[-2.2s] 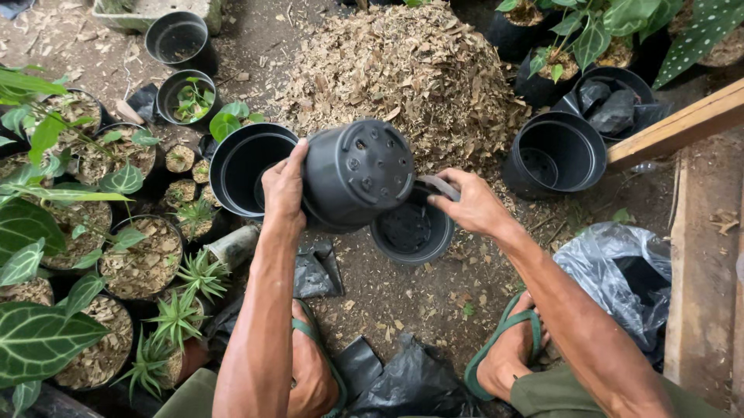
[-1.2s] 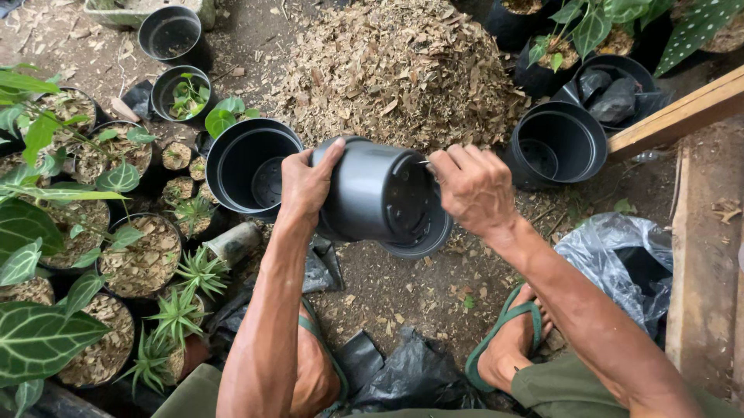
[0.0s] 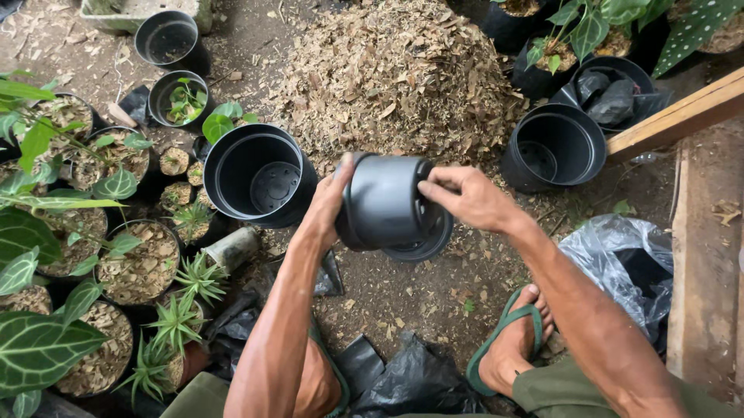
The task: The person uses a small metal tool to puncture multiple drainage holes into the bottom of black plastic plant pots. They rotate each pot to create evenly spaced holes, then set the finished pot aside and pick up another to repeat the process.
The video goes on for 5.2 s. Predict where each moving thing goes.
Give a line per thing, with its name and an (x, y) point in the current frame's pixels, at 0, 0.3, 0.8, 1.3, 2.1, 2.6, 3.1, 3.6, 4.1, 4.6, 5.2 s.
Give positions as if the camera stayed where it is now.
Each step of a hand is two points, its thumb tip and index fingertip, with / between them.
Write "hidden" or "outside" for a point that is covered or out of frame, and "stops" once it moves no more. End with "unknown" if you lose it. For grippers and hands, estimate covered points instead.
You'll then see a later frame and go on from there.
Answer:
black plastic plant pot: (387, 202) (380, 194) (371, 165) (382, 145) (379, 172) (334, 164) (367, 194) (373, 204) (367, 188) (376, 173) (374, 173)
small metal tool: (439, 183) (428, 188) (425, 185) (434, 192) (441, 170) (449, 177) (437, 157) (422, 174) (418, 184) (428, 185) (425, 190)
left hand: (348, 162)/(366, 171) (357, 166)/(362, 169) (352, 165)/(355, 163) (387, 201)/(383, 189) (355, 162)/(358, 161) (284, 139)/(293, 143) (324, 152)/(333, 163) (341, 155)/(340, 169) (333, 159)/(337, 162) (353, 180)/(348, 173) (346, 155)/(355, 159)
right hand: (423, 187)/(426, 200) (424, 187)/(428, 183) (423, 183)/(422, 202) (436, 176)/(438, 197) (422, 172)/(427, 178) (433, 178)/(433, 175) (444, 156)/(442, 156) (423, 175)/(426, 172) (414, 186)/(405, 198) (428, 180)/(422, 197) (424, 194)/(423, 187)

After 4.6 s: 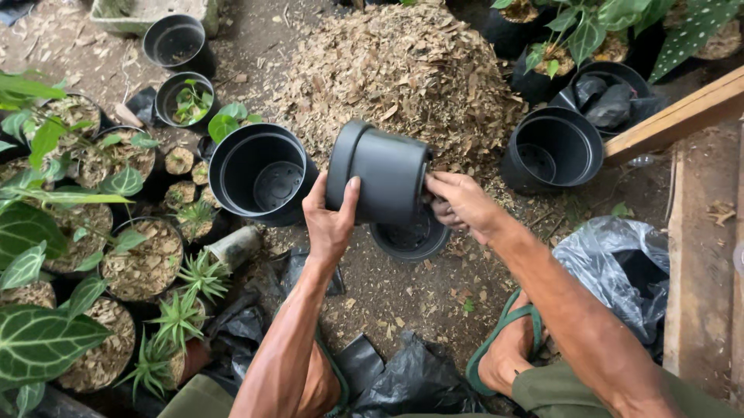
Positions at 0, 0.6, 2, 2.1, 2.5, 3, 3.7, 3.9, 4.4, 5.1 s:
black plastic plant pot: (378, 173) (376, 173) (369, 167) (376, 172) (378, 180) (384, 191) (376, 189) (373, 190) (375, 166) (386, 193)
small metal tool: (429, 186) (426, 190) (443, 174) (436, 177) (432, 181) (435, 151) (431, 167) (433, 180) (427, 191) (429, 173)
left hand: (355, 179)/(350, 172) (348, 155)/(357, 159) (329, 146)/(334, 144) (335, 151)/(339, 151) (344, 153)/(343, 155) (337, 153)/(351, 162) (348, 151)/(348, 155) (345, 156)/(347, 155) (352, 177)/(346, 172) (355, 162)/(359, 164)
right hand: (429, 180)/(423, 197) (425, 193)/(424, 187) (427, 185)/(430, 172) (421, 188)/(419, 174) (420, 188)/(422, 195) (447, 152)/(449, 150) (434, 167)/(436, 170) (429, 184)/(425, 189) (427, 178)/(427, 196) (431, 173)/(435, 170)

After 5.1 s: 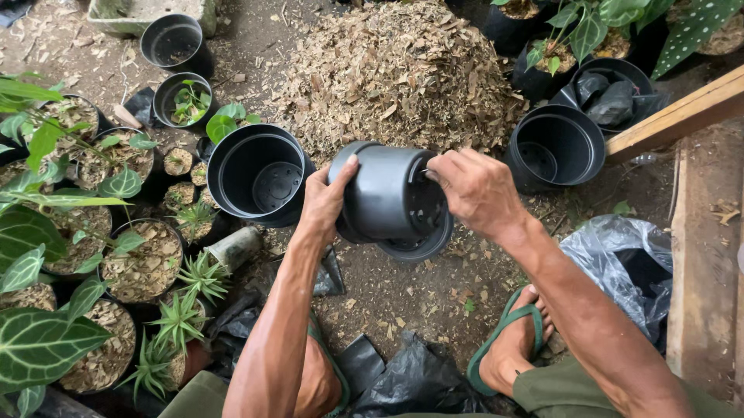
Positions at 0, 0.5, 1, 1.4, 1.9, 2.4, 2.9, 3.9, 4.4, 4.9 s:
black plastic plant pot: (386, 193) (375, 169) (383, 184) (393, 201) (389, 192) (356, 183) (370, 199) (373, 170) (384, 188) (379, 179)
small metal tool: (429, 173) (428, 190) (452, 162) (441, 177) (439, 168) (446, 178) (436, 161) (427, 184) (428, 175) (429, 177)
left hand: (354, 162)/(358, 164) (353, 172)/(353, 162) (347, 162)/(349, 158) (354, 164)/(365, 171) (361, 159)/(362, 161) (319, 149)/(322, 154) (330, 155)/(341, 164) (348, 174)/(347, 165) (361, 166)/(367, 170) (353, 161)/(358, 161)
right hand: (430, 173)/(435, 170) (428, 181)/(420, 193) (439, 172)/(439, 172) (423, 185)/(423, 175) (435, 168)/(438, 175) (433, 185)/(433, 185) (437, 163)/(439, 160) (431, 170)/(429, 190) (430, 174)/(433, 180) (428, 179)/(431, 183)

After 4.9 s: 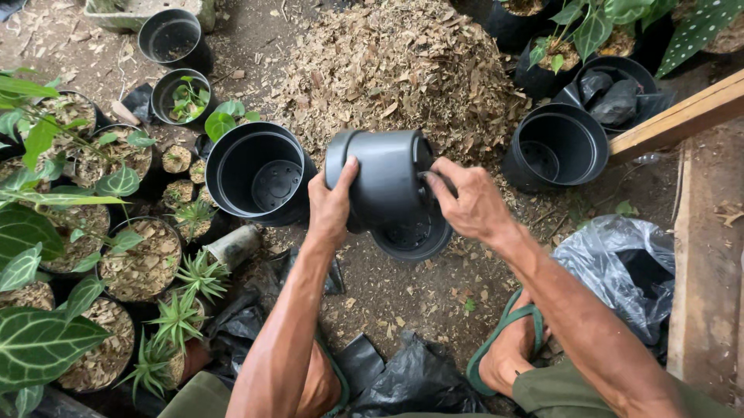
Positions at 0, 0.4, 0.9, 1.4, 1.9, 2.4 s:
black plastic plant pot: (379, 178) (375, 158) (380, 157) (383, 171) (350, 172) (359, 184)
small metal tool: (430, 176) (429, 194) (455, 170) (442, 161) (438, 176) (439, 186)
left hand: (353, 159)/(358, 160) (367, 180)/(363, 187) (372, 171)/(373, 169) (359, 163)/(366, 166) (307, 146)/(315, 152) (307, 148)/(326, 159)
right hand: (429, 178)/(432, 182) (429, 188)/(431, 206) (457, 162)/(454, 182) (431, 170)/(429, 177) (438, 178)/(434, 187) (432, 198)/(433, 196)

